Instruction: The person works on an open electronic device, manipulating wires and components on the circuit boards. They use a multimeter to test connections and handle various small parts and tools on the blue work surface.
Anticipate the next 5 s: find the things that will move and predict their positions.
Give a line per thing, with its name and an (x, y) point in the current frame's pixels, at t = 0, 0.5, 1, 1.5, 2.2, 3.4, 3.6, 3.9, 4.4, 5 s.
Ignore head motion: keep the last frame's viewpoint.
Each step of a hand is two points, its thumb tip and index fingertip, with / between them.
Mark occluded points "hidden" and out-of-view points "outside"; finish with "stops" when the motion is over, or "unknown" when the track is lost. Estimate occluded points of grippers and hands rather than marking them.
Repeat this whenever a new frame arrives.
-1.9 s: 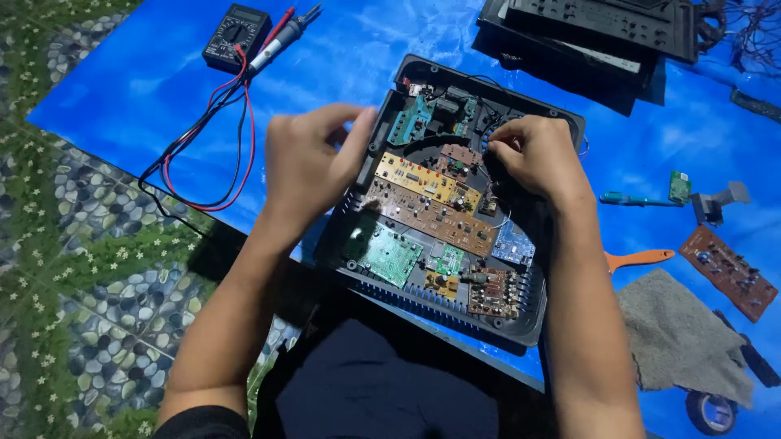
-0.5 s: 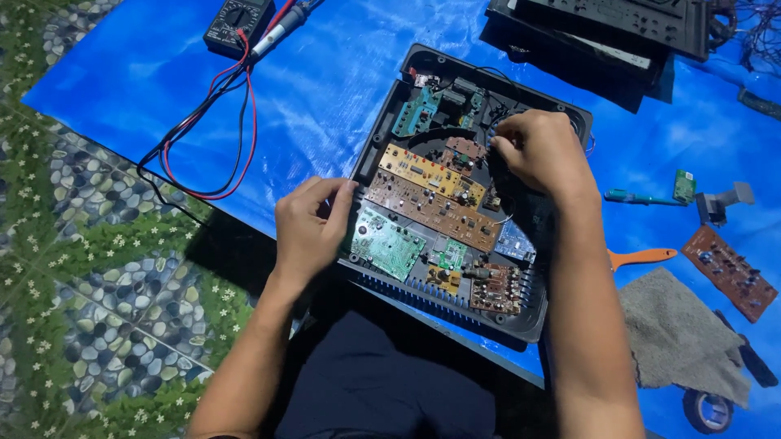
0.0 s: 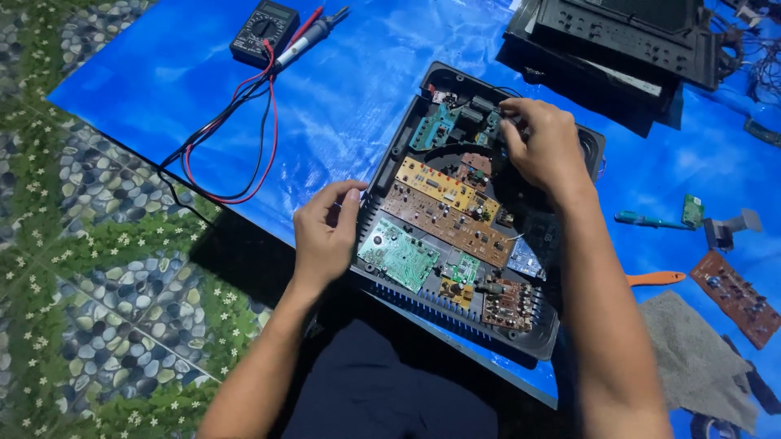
left hand: (352, 193)/(367, 189) (352, 195)/(368, 192) (353, 197)/(369, 195) (351, 197)/(367, 194) (352, 200)/(368, 198) (351, 207)/(369, 206) (355, 210)/(367, 203) (355, 211)/(367, 204) (352, 214)/(363, 208) (351, 217)/(362, 210)
right hand: (507, 124)/(503, 104) (499, 118)/(495, 109) (502, 121)/(496, 111) (548, 142)/(541, 128) (509, 172)/(509, 164) (517, 169)/(513, 160) (515, 172)/(518, 168) (514, 180)/(513, 170) (513, 182)/(511, 173) (520, 191)/(503, 180)

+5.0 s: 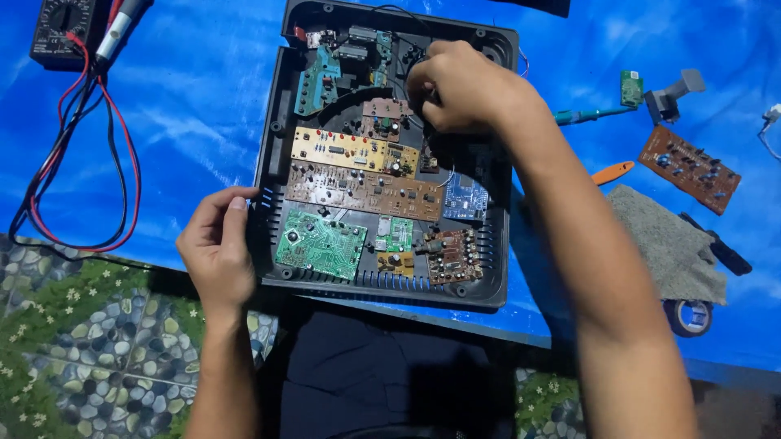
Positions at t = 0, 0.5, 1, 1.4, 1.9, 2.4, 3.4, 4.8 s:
right hand: (438, 101)/(416, 91) (431, 89)/(421, 80) (426, 96)/(429, 90) (425, 99)/(424, 89) (419, 100)/(421, 93) (420, 102)/(424, 95) (420, 105)/(424, 100) (436, 119)/(423, 103)

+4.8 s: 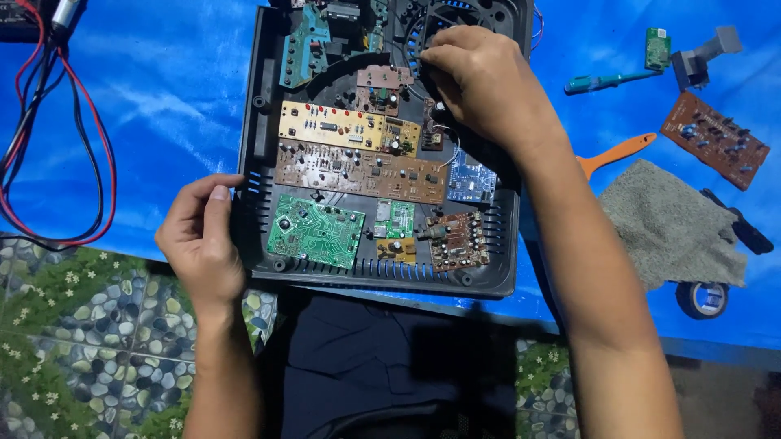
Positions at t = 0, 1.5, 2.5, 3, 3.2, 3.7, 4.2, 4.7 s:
left hand: (220, 194)/(235, 179) (381, 43)/(410, 5) (397, 43)/(392, 41) (395, 45)/(388, 48) (394, 47)/(387, 50) (391, 55)/(402, 27) stops
right hand: (443, 74)/(427, 55) (446, 69)/(432, 34) (447, 65)/(432, 37) (448, 65)/(431, 36) (449, 66)/(432, 37) (445, 68)/(430, 42) stops

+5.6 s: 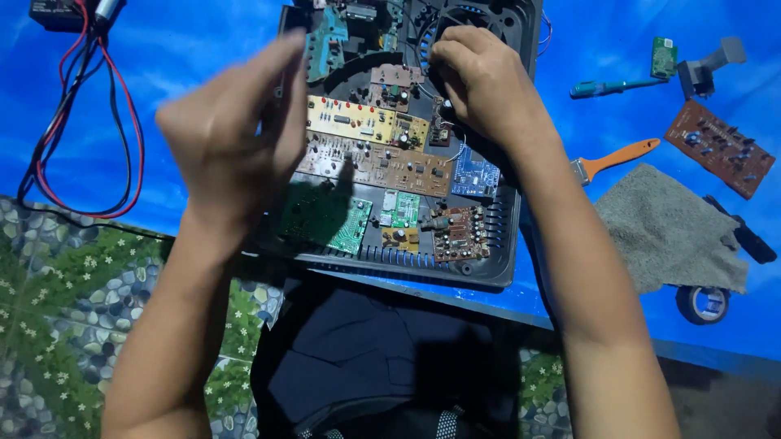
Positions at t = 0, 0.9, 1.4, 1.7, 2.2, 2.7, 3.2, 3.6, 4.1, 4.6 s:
thin red wire: (545, 43) (545, 43) (545, 43) (545, 43) (562, 15) outside outside outside (693, 6) (685, 15)
thin blue wire: (549, 27) (549, 27) (549, 27) (549, 27) (559, 4) (570, 27) outside outside outside outside
left hand: (298, 53)/(297, 30) (256, 278)/(258, 315) (298, 276)/(294, 296) (275, 277)/(269, 308) (294, 275)/(289, 279) (318, 286)/(309, 287) (355, 328)/(356, 325) (358, 322)/(360, 296) (382, 315)/(388, 296) (376, 303)/(382, 289)
right hand: (449, 71)/(437, 50) outside (704, 8)/outside (549, 22)/outside (571, 18)/(571, 13) outside outside outside (674, 23)/(674, 2) (675, 26)/(678, 9)

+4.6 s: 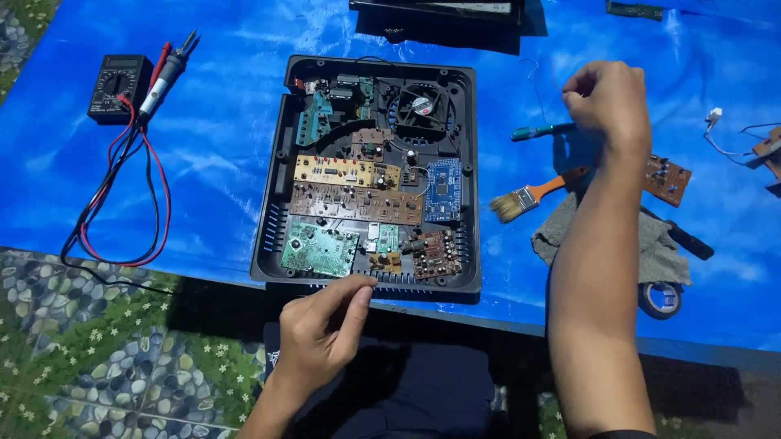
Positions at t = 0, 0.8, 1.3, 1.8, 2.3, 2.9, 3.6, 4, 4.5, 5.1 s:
thin red wire: (563, 88) (274, 223) (262, 232) (315, 197) (383, 174) (359, 216) (307, 273) hidden hidden hidden
left hand: (367, 293)/(371, 281) (308, 192)/(345, 177) (308, 203)/(333, 192) (325, 223)/(341, 214) (331, 242)/(342, 229) (337, 258)/(342, 242) (393, 286)/(408, 306) (295, 260)/(297, 289) (273, 240)/(281, 274) (271, 238)/(282, 272)
right hand: (574, 99)/(572, 89) (416, 195)/(407, 182) (412, 206)/(401, 194) (429, 158)/(426, 145) (475, 131)/(473, 119) (444, 167)/(434, 142) (355, 269)/(343, 263) (413, 99)/(407, 89) (397, 118)/(403, 115) (401, 121)/(406, 118)

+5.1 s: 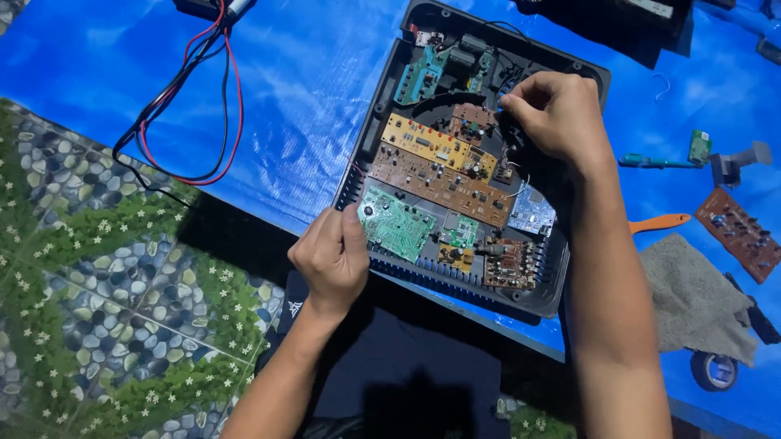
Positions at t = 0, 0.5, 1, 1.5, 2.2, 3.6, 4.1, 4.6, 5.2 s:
thin red wire: hidden hidden (355, 175) (357, 175) (360, 180) (359, 183) (360, 184) (360, 187) (395, 272)
left hand: (351, 205)/(350, 244) (349, 207)/(348, 246) (347, 209)/(347, 245) (347, 208)/(349, 245) (348, 209)/(347, 246) (344, 213)/(343, 252) (344, 214)/(345, 251) (344, 216)/(344, 254) (390, 277)/(390, 298)
right hand: (510, 101)/(516, 98) (507, 96)/(515, 100) (511, 102)/(513, 103) (510, 104)/(514, 104) (507, 104)/(514, 105) (506, 112)/(509, 107) (503, 115)/(506, 109) (522, 114)/(521, 100) (442, 277)/(420, 242)

